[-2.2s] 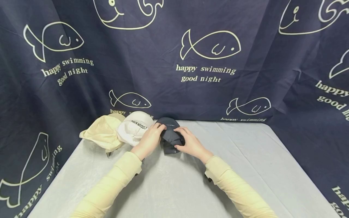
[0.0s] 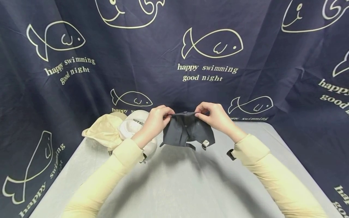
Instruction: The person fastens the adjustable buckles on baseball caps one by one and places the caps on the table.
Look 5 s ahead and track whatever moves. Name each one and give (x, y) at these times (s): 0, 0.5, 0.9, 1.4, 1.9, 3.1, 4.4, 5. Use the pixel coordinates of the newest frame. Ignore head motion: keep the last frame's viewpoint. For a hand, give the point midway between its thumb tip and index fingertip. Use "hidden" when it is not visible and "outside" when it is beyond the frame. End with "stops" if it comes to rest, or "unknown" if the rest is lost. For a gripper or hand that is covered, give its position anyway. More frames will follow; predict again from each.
dark navy baseball cap: (187, 130) (191, 139) (189, 149) (187, 147) (187, 146) (189, 141) (191, 148) (186, 149)
left hand: (175, 115) (177, 122) (177, 130) (176, 128) (176, 126) (199, 147) (196, 136) (192, 128)
right hand: (199, 115) (203, 119) (201, 125) (198, 124) (197, 122) (197, 123) (198, 122) (202, 119)

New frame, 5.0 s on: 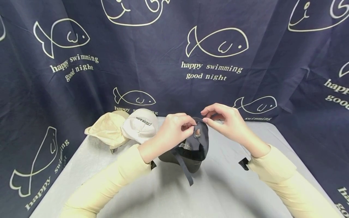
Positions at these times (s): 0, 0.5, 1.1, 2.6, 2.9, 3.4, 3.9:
dark navy baseball cap: (190, 147) (184, 146) (181, 143) (183, 139) (184, 140) (185, 140) (187, 140)
left hand: (197, 127) (191, 121) (190, 111) (190, 111) (190, 113) (186, 119) (182, 135)
right hand: (207, 118) (201, 126) (195, 120) (197, 118) (199, 119) stops

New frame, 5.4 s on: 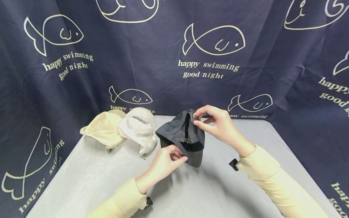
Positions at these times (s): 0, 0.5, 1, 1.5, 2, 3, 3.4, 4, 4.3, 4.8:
left hand: (188, 158) (189, 158) (187, 158) (184, 153) (182, 143) (177, 126) (177, 120) (178, 118) (178, 118) (180, 118)

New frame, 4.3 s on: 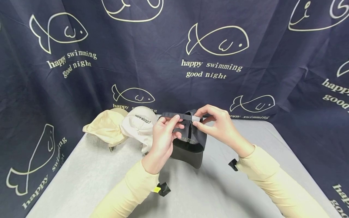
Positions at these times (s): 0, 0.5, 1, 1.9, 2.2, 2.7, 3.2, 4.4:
left hand: (182, 117) (184, 117) (188, 119) (193, 130) (193, 132) (181, 123) (183, 124) (190, 126)

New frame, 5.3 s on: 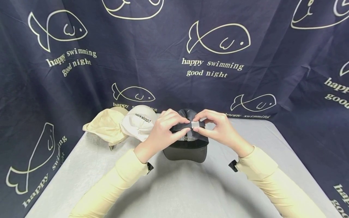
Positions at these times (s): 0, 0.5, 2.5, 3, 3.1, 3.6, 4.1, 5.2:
right hand: (198, 126) (202, 125) (204, 126) (207, 125) (207, 125) (211, 124) (213, 125) (195, 127)

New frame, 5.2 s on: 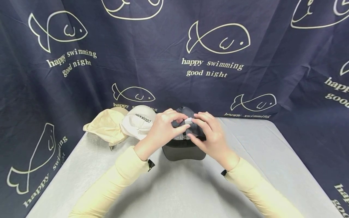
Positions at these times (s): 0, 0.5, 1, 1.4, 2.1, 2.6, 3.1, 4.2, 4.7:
left hand: (191, 122) (193, 126) (193, 130) (194, 133) (178, 122) (175, 120) (179, 123) (175, 125) (177, 125)
right hand: (195, 126) (193, 126) (194, 128) (194, 132) (198, 134) (201, 135) (202, 137) (195, 148) (197, 148)

